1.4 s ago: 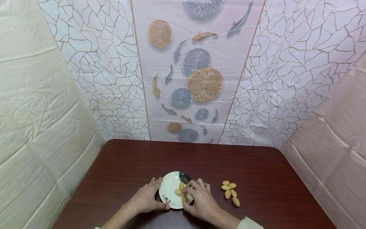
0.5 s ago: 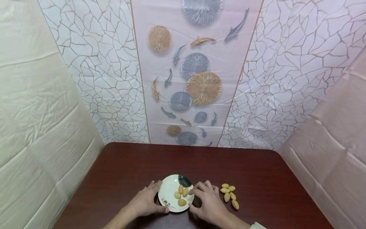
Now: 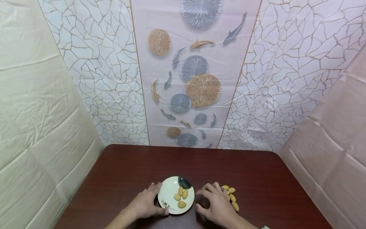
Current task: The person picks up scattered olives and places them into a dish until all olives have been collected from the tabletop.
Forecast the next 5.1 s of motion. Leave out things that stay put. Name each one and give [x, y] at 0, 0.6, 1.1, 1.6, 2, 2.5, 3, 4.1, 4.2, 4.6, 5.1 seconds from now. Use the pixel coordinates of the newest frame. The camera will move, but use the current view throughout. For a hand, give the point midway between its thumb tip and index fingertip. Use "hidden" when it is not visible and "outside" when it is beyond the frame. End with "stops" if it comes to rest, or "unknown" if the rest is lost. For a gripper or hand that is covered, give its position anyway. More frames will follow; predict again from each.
yellow olive: [228, 198] [228, 198] [228, 198] [228, 198] [228, 198] [228, 199] [225, 198] [202, 194] [199, 194] [188, 193] [180, 191]
right hand: [200, 199] [211, 197] [221, 197] [227, 198] [227, 200] [227, 200] [224, 198] [202, 194] [199, 193] [190, 193] [181, 190]

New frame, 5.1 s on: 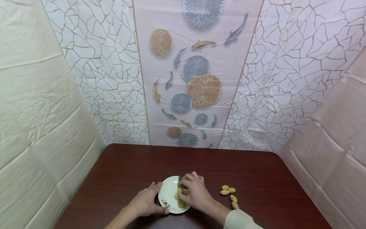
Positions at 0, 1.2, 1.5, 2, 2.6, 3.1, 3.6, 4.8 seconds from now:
right hand: [182, 189] [179, 186] [185, 186] [195, 191] [206, 191] [215, 190] [221, 188] [224, 192]

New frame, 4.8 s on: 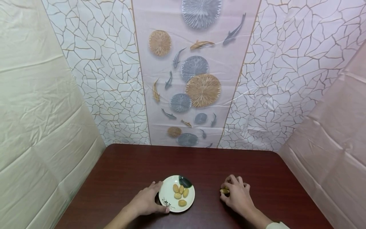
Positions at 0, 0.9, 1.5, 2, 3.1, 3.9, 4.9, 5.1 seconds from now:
yellow olive: [225, 191] [220, 190] [213, 190] [207, 189] [197, 192] [191, 195] [185, 199] [185, 199]
right hand: [224, 191] [219, 189] [213, 189] [207, 189] [198, 192] [191, 194] [186, 198] [185, 198]

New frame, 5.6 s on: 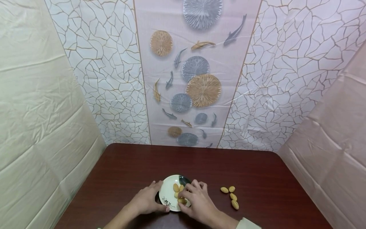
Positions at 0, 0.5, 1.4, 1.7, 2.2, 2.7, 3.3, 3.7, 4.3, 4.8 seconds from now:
yellow olive: [182, 200] [178, 202] [175, 204] stops
right hand: [182, 200] [177, 201] [175, 203] [175, 203] [174, 203] [174, 204] [175, 203] [175, 203] [175, 201] [178, 200]

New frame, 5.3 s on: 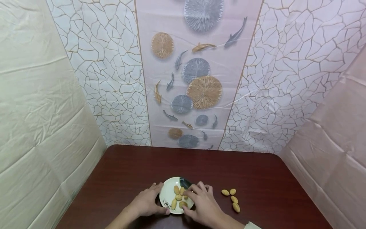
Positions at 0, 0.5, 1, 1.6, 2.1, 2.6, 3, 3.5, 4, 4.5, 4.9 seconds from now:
yellow olive: [225, 192] [225, 192] [225, 192] [225, 192] [225, 192] [225, 192] [225, 192] [225, 192] [224, 192] [221, 192] [214, 191]
right hand: [186, 199] [196, 199] [207, 198] [215, 199] [220, 199] [225, 199] [227, 199] [226, 196] [226, 193] [222, 193] [217, 191]

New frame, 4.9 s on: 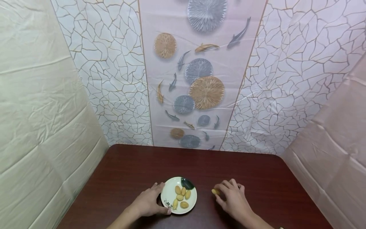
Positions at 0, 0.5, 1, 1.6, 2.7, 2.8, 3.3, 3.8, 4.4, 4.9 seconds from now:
yellow olive: [216, 191] [210, 189] [204, 187] [197, 186] [191, 186] [190, 186] stops
right hand: [218, 192] [213, 190] [207, 188] [200, 186] [194, 186] [193, 186] [193, 186] [193, 184] [200, 184] [209, 189]

